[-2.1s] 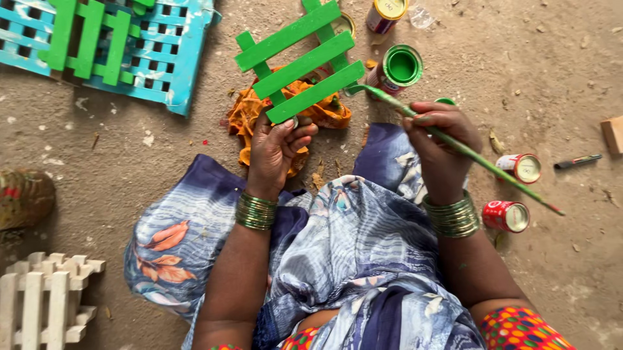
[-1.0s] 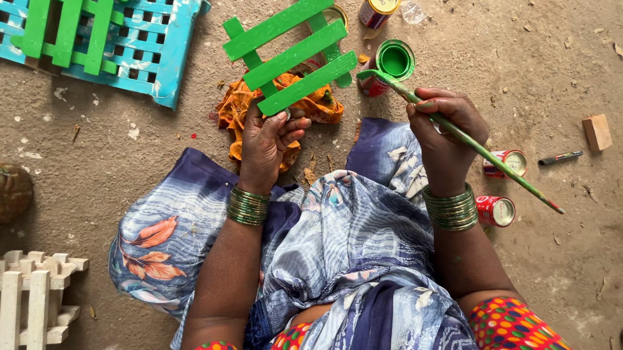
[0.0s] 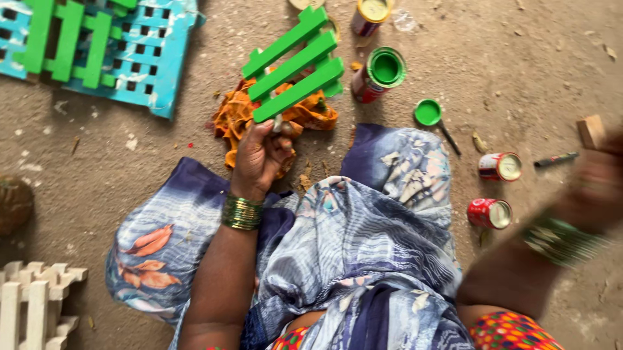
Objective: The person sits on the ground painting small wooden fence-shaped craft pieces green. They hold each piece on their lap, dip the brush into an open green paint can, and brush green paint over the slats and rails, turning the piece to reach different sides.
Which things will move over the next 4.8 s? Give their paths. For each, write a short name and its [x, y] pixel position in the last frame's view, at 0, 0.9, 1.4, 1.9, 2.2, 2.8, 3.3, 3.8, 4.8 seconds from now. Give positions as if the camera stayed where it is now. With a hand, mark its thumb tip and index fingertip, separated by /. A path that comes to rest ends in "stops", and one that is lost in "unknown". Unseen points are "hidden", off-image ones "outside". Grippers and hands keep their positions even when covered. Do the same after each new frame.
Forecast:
small wooden fence piece, partly painted green: [293, 65] [293, 65] [312, 81] [296, 67] [292, 63] [295, 66] [296, 72] [285, 79] [292, 81]
long green paintbrush: [470, 120] [438, 130] [501, 117] [486, 128] [454, 148] [441, 154] [433, 152] [447, 93] [463, 93]
left hand: [267, 122]/[276, 116] [284, 121]/[282, 107] [270, 120]/[278, 116] [262, 116]/[280, 108] [260, 113]/[279, 104] [267, 115]/[285, 105] [271, 118]/[284, 110] [265, 121]/[275, 115] [271, 121]/[282, 116]
right hand: outside [394, 110]/[404, 106] [465, 97]/[485, 94] [449, 109]/[470, 106] [408, 129]/[425, 130] [396, 126]/[413, 126] [392, 122]/[402, 124] [418, 78]/[424, 75] [438, 75]/[437, 72]

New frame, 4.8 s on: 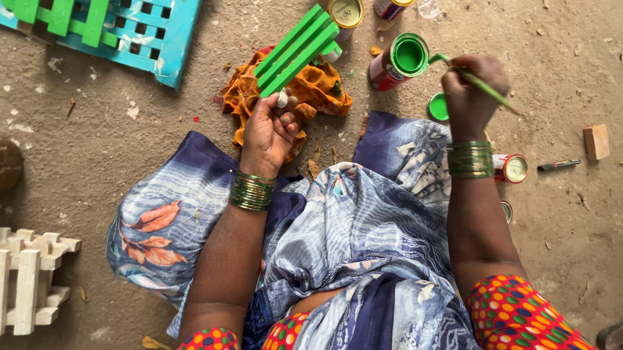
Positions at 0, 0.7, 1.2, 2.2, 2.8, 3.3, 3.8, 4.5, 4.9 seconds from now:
small wooden fence piece, partly painted green: [298, 53] [306, 53] [308, 55] [310, 59] [309, 35] [326, 55] [342, 50] [324, 37] [331, 61]
long green paintbrush: [477, 82] [449, 118] [438, 125] [439, 127] [516, 103] [594, 80] [582, 87] [566, 95] [528, 94]
left hand: [272, 96]/[284, 92] [282, 94]/[294, 92] [284, 96]/[292, 94] [287, 97]/[295, 99] [291, 95]/[295, 82] [299, 103]/[304, 95] [304, 103]/[309, 82] [297, 97]/[288, 70] [290, 110]/[288, 81]
right hand: [453, 61]/[453, 57] [406, 86]/[416, 86] [401, 92]/[410, 93] [403, 105]/[409, 106] [610, 127]/outside [595, 99]/[600, 92] unknown

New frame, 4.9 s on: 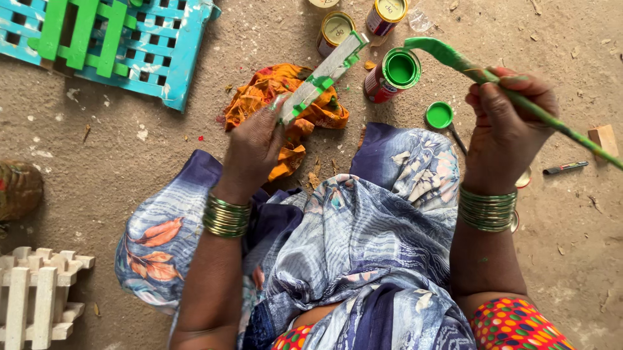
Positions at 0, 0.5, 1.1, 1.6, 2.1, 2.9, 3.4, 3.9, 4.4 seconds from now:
small wooden fence piece, partly painted green: [323, 78] [313, 83] [318, 86] [320, 88] [315, 85] [308, 78] [314, 85] [314, 86] [308, 86]
long green paintbrush: [521, 101] [461, 119] [435, 120] [421, 133] [426, 128] [476, 110] [494, 105] [499, 99] [507, 97]
left hand: [285, 126]/[283, 99] [276, 126]/[275, 98] [281, 125]/[282, 98] [280, 126]/[283, 98] [275, 123]/[281, 98] [263, 114]/[266, 94] [265, 119]/[270, 97] [265, 119]/[270, 97] [260, 121]/[263, 96]
right hand: [491, 85]/[510, 79] [418, 98]/[430, 93] [398, 93]/[404, 89] [384, 102]/[387, 96] [393, 100]/[397, 95] [432, 88]/[445, 86] [439, 84]/[449, 81] [451, 81]/[462, 73] [459, 74]/[472, 67]

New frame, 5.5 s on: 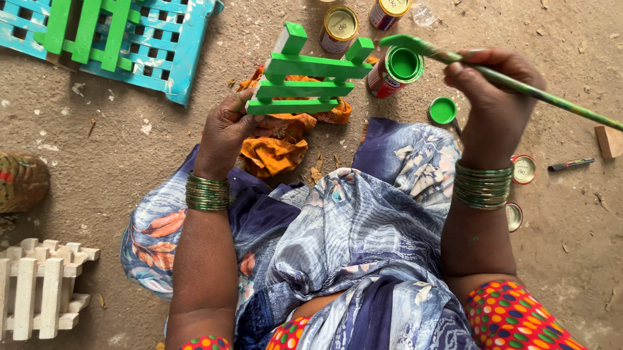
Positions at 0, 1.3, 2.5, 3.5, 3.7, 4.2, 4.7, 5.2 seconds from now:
small wooden fence piece, partly painted green: [308, 75] [261, 49] [286, 66] [312, 52] [308, 54] [299, 55] [295, 62] [289, 71]
long green paintbrush: [506, 82] [462, 93] [440, 80] [438, 73] stops
left hand: [260, 111]/[263, 89] [241, 118]/[251, 106] [272, 126]/[275, 108] [321, 126]/[308, 100] [323, 127]/[308, 105] [328, 130]/[306, 105] [318, 138]/[322, 119] [323, 143]/[322, 125]
right hand: [458, 63]/[468, 56] [464, 78]/[459, 82] [458, 53]/[443, 73] [327, 110]/[310, 117] [328, 114]/[312, 117] [329, 118]/[319, 116] [336, 123]/[326, 122] [334, 123]/[319, 123]

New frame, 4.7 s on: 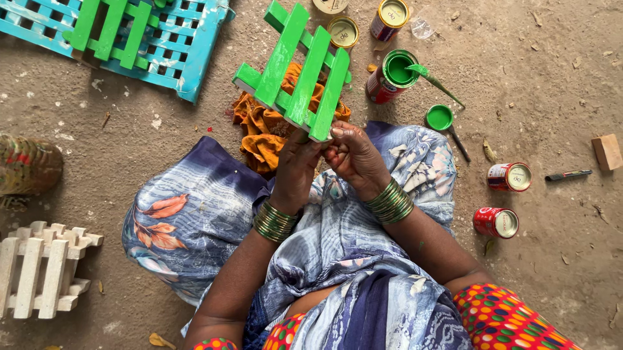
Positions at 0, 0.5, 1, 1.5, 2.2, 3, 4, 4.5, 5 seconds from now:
small wooden fence piece, partly painted green: [301, 70] [295, 79] [275, 95] [277, 95] [289, 95] [296, 79] [254, 95] [210, 82] [241, 80]
long green paintbrush: [436, 84] [436, 84] [436, 84] [436, 84] [436, 84] [436, 84] [436, 84] [437, 88] [457, 87]
left hand: [320, 141]/[324, 123] [325, 147]/[324, 129] [319, 146]/[311, 136] [318, 142]/[310, 137] [322, 145]/[313, 137] [321, 133]/[324, 126] [292, 138]/[286, 136] [248, 137]/[241, 133] [264, 135]/[262, 133]
right hand: [338, 128]/[329, 128] [336, 129]/[322, 129] [324, 136]/[323, 134] [325, 138]/[319, 135] [326, 141]/[326, 136] [333, 135]/[332, 127] [438, 71]/[436, 78] [450, 64]/[439, 79] [454, 66]/[453, 71]

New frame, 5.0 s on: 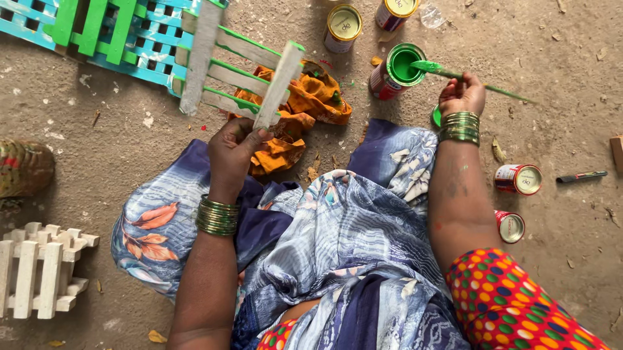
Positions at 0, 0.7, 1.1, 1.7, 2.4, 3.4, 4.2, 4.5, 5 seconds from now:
small wooden fence piece, partly painted green: [237, 72] [226, 66] [235, 69] [250, 68] [255, 67] [266, 72] stops
long green paintbrush: [469, 81] [501, 67] [446, 73] [453, 77] [439, 118] [375, 129] [420, 119] [423, 112] [413, 118]
left hand: [263, 130]/[261, 128] [253, 120]/[251, 119] [260, 121]/[259, 121] [268, 121]/[269, 119] [274, 119]/[273, 120] [283, 122]/[282, 124] [272, 122]/[277, 121] stops
right hand: [469, 56]/[467, 62] [466, 45]/[482, 41] [421, 59]/[427, 55] [430, 62]/[436, 58] [404, 96]/[423, 92] [348, 96]/[358, 98] [377, 95]/[396, 91] [381, 89]/[400, 84] [374, 95]/[393, 90]

